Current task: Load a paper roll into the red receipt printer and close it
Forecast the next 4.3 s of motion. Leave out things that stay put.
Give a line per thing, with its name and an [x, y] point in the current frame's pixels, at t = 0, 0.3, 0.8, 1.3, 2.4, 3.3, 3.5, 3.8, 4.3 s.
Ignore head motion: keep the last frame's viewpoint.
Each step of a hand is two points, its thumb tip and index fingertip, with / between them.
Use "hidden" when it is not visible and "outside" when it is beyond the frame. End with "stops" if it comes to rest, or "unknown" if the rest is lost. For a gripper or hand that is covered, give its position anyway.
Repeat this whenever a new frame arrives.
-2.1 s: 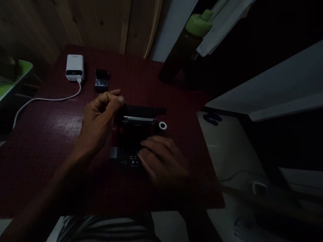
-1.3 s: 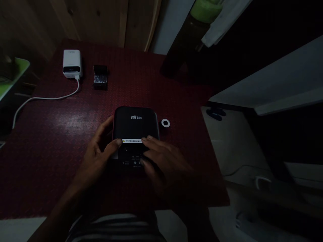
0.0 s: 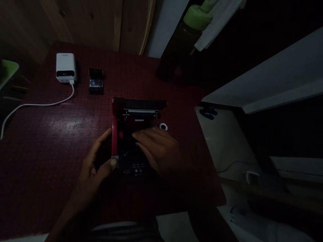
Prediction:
black paper roll with wide core: [163, 127] [163, 127] [163, 127] [163, 127] [221, 158] [134, 135] [133, 135] [134, 137] hidden
black paper roll with narrow core: [132, 137] [132, 136] [177, 155] [163, 151] stops
left hand: [117, 154]/[112, 129] [121, 159]/[111, 129] [122, 158]/[111, 129] [123, 155]/[111, 128] [122, 157]/[112, 129] [120, 159]/[112, 130] [121, 160]/[112, 130] [118, 159]/[112, 131] [113, 101]/[119, 112]
right hand: [139, 140]/[128, 139] [133, 139]/[125, 140] [171, 153]/[169, 145] [161, 155]/[158, 145] [200, 158]/[197, 143] [136, 136]/[129, 137] [137, 136]/[125, 136] [137, 154]/[124, 160] [142, 157]/[132, 159]

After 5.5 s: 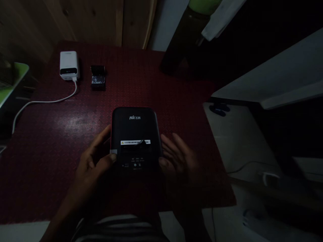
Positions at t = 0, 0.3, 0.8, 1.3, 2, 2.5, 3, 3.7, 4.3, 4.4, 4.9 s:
red and black receipt printer: [135, 140] [136, 139] [137, 138] [136, 134] [135, 134] [136, 134] [136, 134] [134, 135] [133, 131] [133, 131] [135, 134]
black paper roll with wide core: hidden hidden [135, 131] [132, 129] [134, 130] [176, 113] [163, 121] stops
black paper roll with narrow core: [164, 146] [164, 146] [164, 146] [164, 146] [164, 146] [164, 146] [164, 146] [160, 154] [132, 130] stops
left hand: [116, 148]/[111, 127] [116, 148]/[111, 126] [118, 147]/[110, 126] [116, 151]/[111, 126] [117, 151]/[110, 126] [119, 148]/[111, 126] [120, 148]/[112, 126] [118, 151]/[111, 127] [118, 152]/[112, 128] [118, 151]/[112, 127] [106, 136]/[105, 118]
right hand: [158, 157]/[169, 134] [163, 156]/[174, 137] [161, 153]/[171, 137] [132, 129]/[124, 129] [137, 136]/[130, 129] [170, 117]/[173, 110] [169, 134]/[169, 122] [165, 149]/[153, 139] [135, 131]/[129, 134] [135, 133]/[127, 134] [133, 145]/[129, 152]

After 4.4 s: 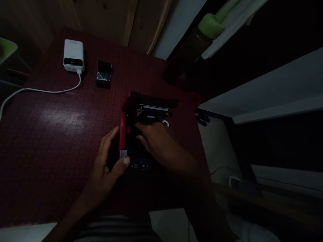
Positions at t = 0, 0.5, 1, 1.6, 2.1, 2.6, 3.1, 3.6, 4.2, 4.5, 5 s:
red and black receipt printer: [144, 133] [147, 136] [150, 141] [144, 140] [142, 141] [144, 137] [146, 136] [145, 135] stops
black paper roll with narrow core: [137, 131] [144, 133] hidden hidden hidden [144, 134] [144, 134] [137, 130] [201, 157] [167, 154] [167, 154]
left hand: [129, 152]/[120, 127] [121, 136]/[116, 117] [132, 118]/[130, 107] [132, 139]/[124, 117] [127, 148]/[120, 125] [128, 145]/[122, 123] [130, 151]/[121, 124] [128, 153]/[120, 124] [130, 151]/[120, 124] stops
right hand: [141, 134]/[132, 135] [145, 147]/[140, 153] [151, 156]/[145, 160] [146, 160]/[144, 160] [162, 164]/[163, 146] [158, 171]/[165, 146] [168, 148]/[163, 136] [139, 133]/[130, 129] [190, 161]/[196, 150] [162, 158]/[161, 147] [177, 140]/[176, 130]

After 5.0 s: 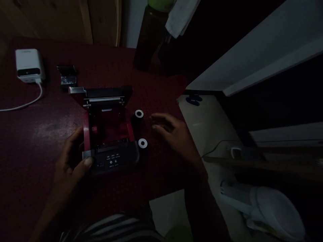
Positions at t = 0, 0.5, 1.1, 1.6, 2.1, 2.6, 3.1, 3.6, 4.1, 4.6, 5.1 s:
black paper roll with wide core: [139, 116] [166, 104] [109, 130] [110, 130] [106, 131] hidden hidden hidden [109, 129] [106, 129] [105, 127]
left hand: [94, 150]/[83, 128] [94, 150]/[84, 127] [94, 153]/[85, 128] [93, 153]/[85, 128] [67, 116]/[71, 100] [88, 134]/[78, 117] [92, 138]/[87, 120] [91, 148]/[84, 127] [91, 146]/[84, 126] [90, 157]/[82, 127] [94, 160]/[82, 127]
right hand: [150, 128]/[147, 118] [156, 114]/[160, 102] [115, 131]/[107, 135] [113, 130]/[95, 136] [115, 146]/[104, 153] [124, 154]/[113, 155] [119, 157]/[112, 152] [138, 155]/[141, 137] [130, 161]/[139, 140] [111, 130]/[99, 130] [107, 131]/[98, 129]

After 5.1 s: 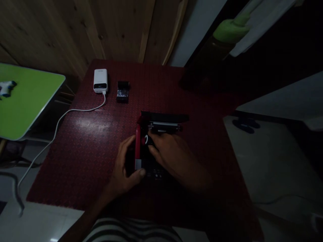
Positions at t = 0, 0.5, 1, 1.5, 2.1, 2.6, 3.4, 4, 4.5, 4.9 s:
black paper roll with wide core: [151, 141] [219, 139] [181, 136] stops
black paper roll with narrow core: [185, 166] [185, 166] [185, 166] [185, 166] [155, 145] [153, 143] [159, 143] hidden hidden hidden
left hand: [145, 169]/[136, 137] [143, 168]/[135, 137] [143, 166]/[135, 136] [142, 165]/[135, 136] [142, 167]/[136, 138] [144, 167]/[137, 137] [139, 108]/[144, 109] [145, 148]/[137, 130] [142, 155]/[136, 134] [141, 161]/[134, 137]
right hand: [152, 144]/[144, 139] [205, 142]/[211, 133] [176, 140]/[176, 133] [182, 169]/[176, 158] [158, 148]/[151, 145] [153, 143]/[148, 144] [157, 159]/[153, 166] [166, 173]/[157, 168] [175, 176]/[175, 162] [176, 178]/[175, 163]

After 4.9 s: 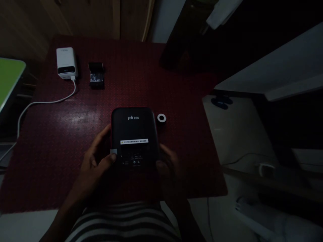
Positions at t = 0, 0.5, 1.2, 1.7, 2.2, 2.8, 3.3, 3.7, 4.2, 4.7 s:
red and black receipt printer: [134, 138] [135, 137] [130, 134] stops
black paper roll with wide core: [161, 120] [161, 120] [161, 120] [161, 120] [161, 120] [161, 120] [162, 119] [146, 144] [128, 130] [125, 130]
black paper roll with narrow core: hidden [134, 132] [128, 130] [127, 132] [182, 154] [161, 151] [161, 151] hidden hidden hidden
left hand: [117, 150]/[110, 127] [117, 149]/[111, 125] [126, 165]/[106, 127] [128, 165]/[107, 127] [126, 163]/[106, 127] [125, 163]/[105, 127] [125, 163]/[106, 128] [125, 162]/[105, 129] [127, 164]/[105, 128] [117, 165]/[104, 127]
right hand: [155, 160]/[156, 146] [155, 160]/[155, 145] [129, 134]/[122, 132] [129, 136]/[122, 132] [177, 158]/[177, 147] [173, 155]/[168, 137] [159, 123]/[160, 116] [156, 148]/[149, 139] [133, 130]/[126, 135] [131, 139]/[113, 141]

